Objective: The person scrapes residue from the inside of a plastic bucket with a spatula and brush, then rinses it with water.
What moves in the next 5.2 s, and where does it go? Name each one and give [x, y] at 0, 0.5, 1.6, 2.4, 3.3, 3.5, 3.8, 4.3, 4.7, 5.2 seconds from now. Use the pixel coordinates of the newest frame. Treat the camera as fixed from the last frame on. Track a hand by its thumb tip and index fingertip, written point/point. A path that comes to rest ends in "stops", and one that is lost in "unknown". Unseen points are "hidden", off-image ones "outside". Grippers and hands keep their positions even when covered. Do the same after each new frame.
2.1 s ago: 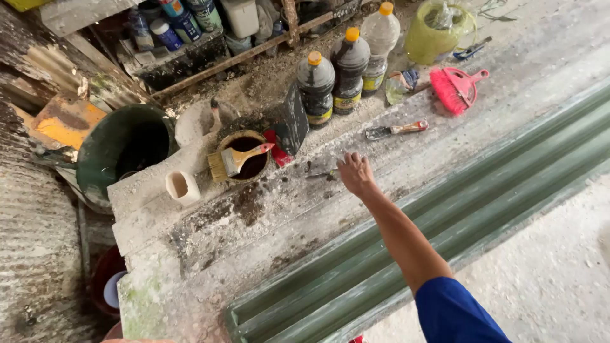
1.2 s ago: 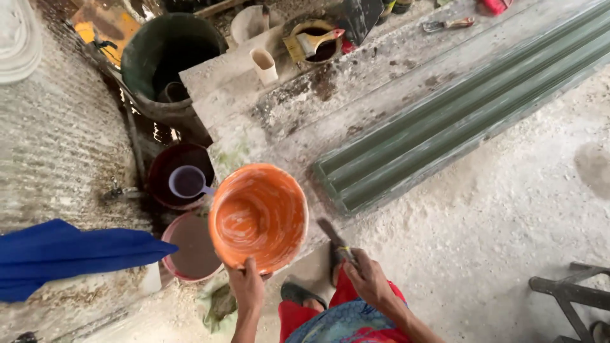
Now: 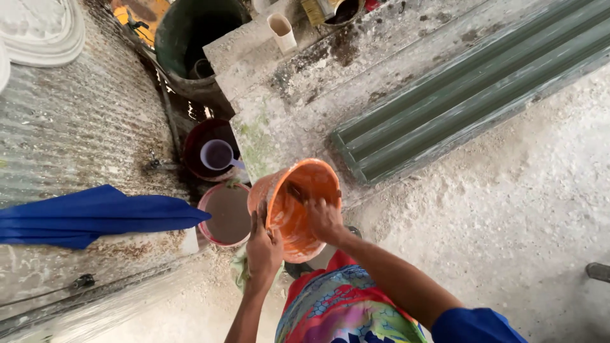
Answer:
orange plastic bucket: [294, 209] [290, 216] [304, 205] [308, 195] [300, 201] [295, 203] [298, 197] [294, 202] stops
metal spatula: [301, 196] [323, 195] [326, 190] hidden [294, 230] [313, 190] [291, 219] [293, 217] [293, 237] [320, 199]
left hand: [276, 229]/[263, 200] [284, 236]/[276, 208] [285, 230]/[278, 202] [297, 229]/[288, 199] [297, 241]/[265, 219] [289, 233]/[264, 207] [282, 241]/[258, 213] [282, 237]/[254, 217] [283, 240]/[262, 212] [282, 238]/[262, 210]
right hand: [309, 218]/[308, 202] [324, 210]/[317, 194] [329, 208]/[328, 190] [306, 229]/[303, 229] [300, 234]/[296, 228] [317, 207]/[321, 191] [295, 225]/[298, 227] [301, 223]/[300, 215] [301, 234]/[298, 227] [316, 224]/[315, 211]

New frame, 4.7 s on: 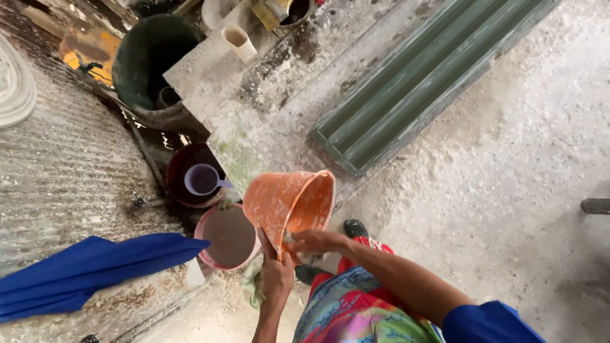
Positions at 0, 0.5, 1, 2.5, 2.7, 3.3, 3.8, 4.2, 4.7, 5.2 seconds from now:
orange plastic bucket: [289, 209] [288, 210] [285, 209] [286, 201] [287, 205] [288, 207] [291, 207] [297, 211] [301, 209] [303, 209]
metal spatula: [294, 244] [312, 200] [292, 240] hidden [293, 185] [291, 190] [285, 188] [293, 209] [295, 212] [294, 205]
left hand: [283, 251]/[255, 229] [282, 250]/[255, 227] [283, 248]/[252, 234] [272, 239]/[246, 214] [271, 239]/[246, 216] [272, 234]/[275, 246] [268, 233]/[245, 208] [271, 229]/[259, 204] [269, 225]/[254, 196] [271, 223]/[258, 192]
right hand: [301, 240]/[296, 234] [313, 227]/[310, 214] [298, 240]/[294, 232] [301, 217]/[298, 196] [303, 207]/[300, 187] [299, 207]/[297, 192] [287, 192]/[284, 185] [299, 215]/[292, 210] stops

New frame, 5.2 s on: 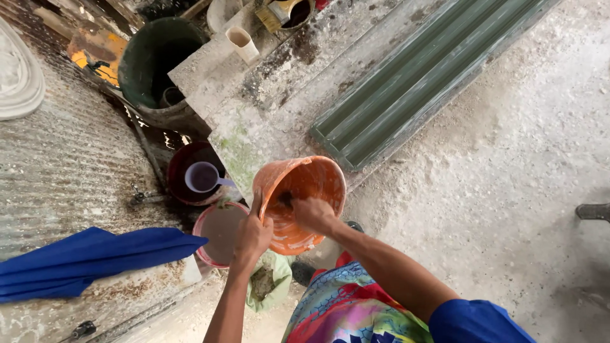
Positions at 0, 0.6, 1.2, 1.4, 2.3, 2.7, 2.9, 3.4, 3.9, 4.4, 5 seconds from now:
orange plastic bucket: [298, 204] [299, 203] [296, 202] [299, 208] [298, 209] [296, 202] [298, 209] [294, 217] [296, 198] [297, 197] [294, 193]
metal spatula: [290, 201] [298, 183] [290, 195] [291, 213] [296, 208] [293, 202] [302, 190] [298, 231] [302, 217] [306, 203] [293, 230]
left hand: [267, 217]/[255, 186] [270, 219]/[257, 187] [271, 228]/[264, 222] [272, 228]/[259, 200] [271, 227]/[260, 208] [272, 231]/[267, 233] [276, 233]/[259, 208] [290, 246]/[255, 235] [288, 231]/[268, 206] [288, 225]/[268, 199] [287, 234]/[263, 209]
right hand: [296, 211]/[292, 204] [298, 191]/[293, 181] [292, 205]/[292, 200] [290, 212]/[289, 206] [303, 215]/[298, 207] [302, 212]/[296, 204] [306, 206]/[303, 192] [301, 229]/[300, 228] [289, 228]/[293, 228] [309, 216]/[304, 199] [301, 234]/[298, 225]

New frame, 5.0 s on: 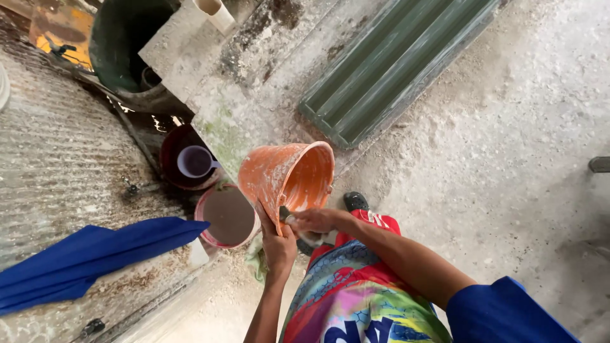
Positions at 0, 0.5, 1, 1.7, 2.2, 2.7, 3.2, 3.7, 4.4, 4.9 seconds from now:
orange plastic bucket: [286, 184] [286, 189] [288, 187] [281, 190] [274, 192] [276, 193] [279, 194] [278, 188] [282, 188] [283, 184]
metal spatula: [291, 218] [312, 187] [307, 169] [279, 218] [281, 225] [286, 194] [289, 189] [280, 219] [316, 182] [319, 199]
left hand: [282, 226]/[255, 203] [282, 226]/[256, 204] [282, 226]/[255, 205] [274, 225]/[244, 215] [270, 229]/[239, 222] [271, 228]/[239, 221] [271, 228]/[239, 220] [271, 226]/[240, 216] [273, 223]/[243, 205] [279, 221]/[246, 202]
right hand: [299, 222]/[296, 212] [310, 208]/[307, 204] [310, 187]/[307, 168] [277, 219]/[274, 221] [278, 219]/[276, 218] [288, 210]/[288, 205] [291, 209]/[290, 195] [288, 222]/[287, 221] [319, 206]/[317, 193] [328, 216]/[321, 200]

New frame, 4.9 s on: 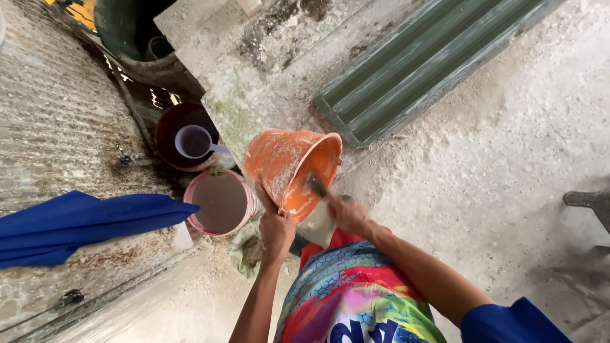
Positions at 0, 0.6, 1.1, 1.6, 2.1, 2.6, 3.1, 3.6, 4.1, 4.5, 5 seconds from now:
metal spatula: [323, 192] [334, 176] [314, 214] [327, 167] [318, 198] [325, 181] [304, 197] [296, 206] [295, 191] [286, 212] [295, 187]
left hand: [284, 210]/[253, 186] [287, 206]/[254, 184] [289, 210]/[266, 196] [287, 210]/[257, 185] [286, 210]/[254, 187] [283, 211]/[252, 192] [285, 215]/[252, 204] [298, 218]/[255, 206] [281, 213]/[250, 206] [281, 212]/[251, 202] [281, 204]/[260, 192]
right hand: [331, 210]/[326, 195] [337, 203]/[335, 188] [330, 219]/[324, 205] [332, 192]/[329, 177] [332, 206]/[325, 186] [330, 201]/[324, 189] [311, 215]/[303, 210] [301, 210]/[297, 198] [302, 206]/[302, 202] [297, 215]/[288, 208] [302, 203]/[294, 196]

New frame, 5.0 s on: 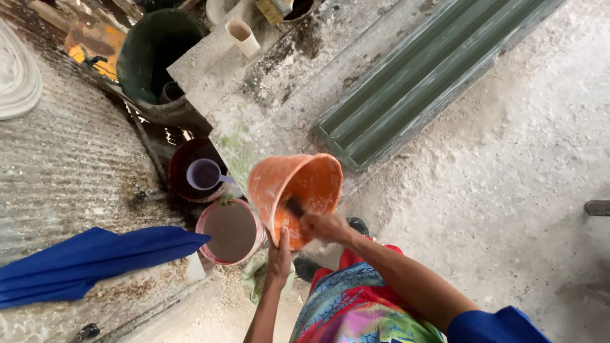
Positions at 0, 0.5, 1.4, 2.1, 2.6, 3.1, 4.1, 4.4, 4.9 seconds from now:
metal spatula: [299, 212] [309, 197] [321, 191] [327, 206] [310, 233] [324, 205] [340, 198] [333, 208] [333, 212]
left hand: [285, 229]/[265, 218] [289, 229]/[261, 220] [288, 227]/[261, 216] [290, 231]/[263, 223] [293, 231]/[265, 223] [295, 233]/[268, 224] [299, 231]/[274, 223] [296, 235]/[273, 227] [301, 232]/[279, 224]
right hand: [306, 227]/[299, 221] [312, 218]/[312, 202] [320, 211]/[318, 201] [328, 230]/[322, 211] [322, 245]/[319, 226] [327, 227]/[324, 208] [343, 216]/[341, 207] [338, 222]/[336, 218] [341, 224]/[342, 213]

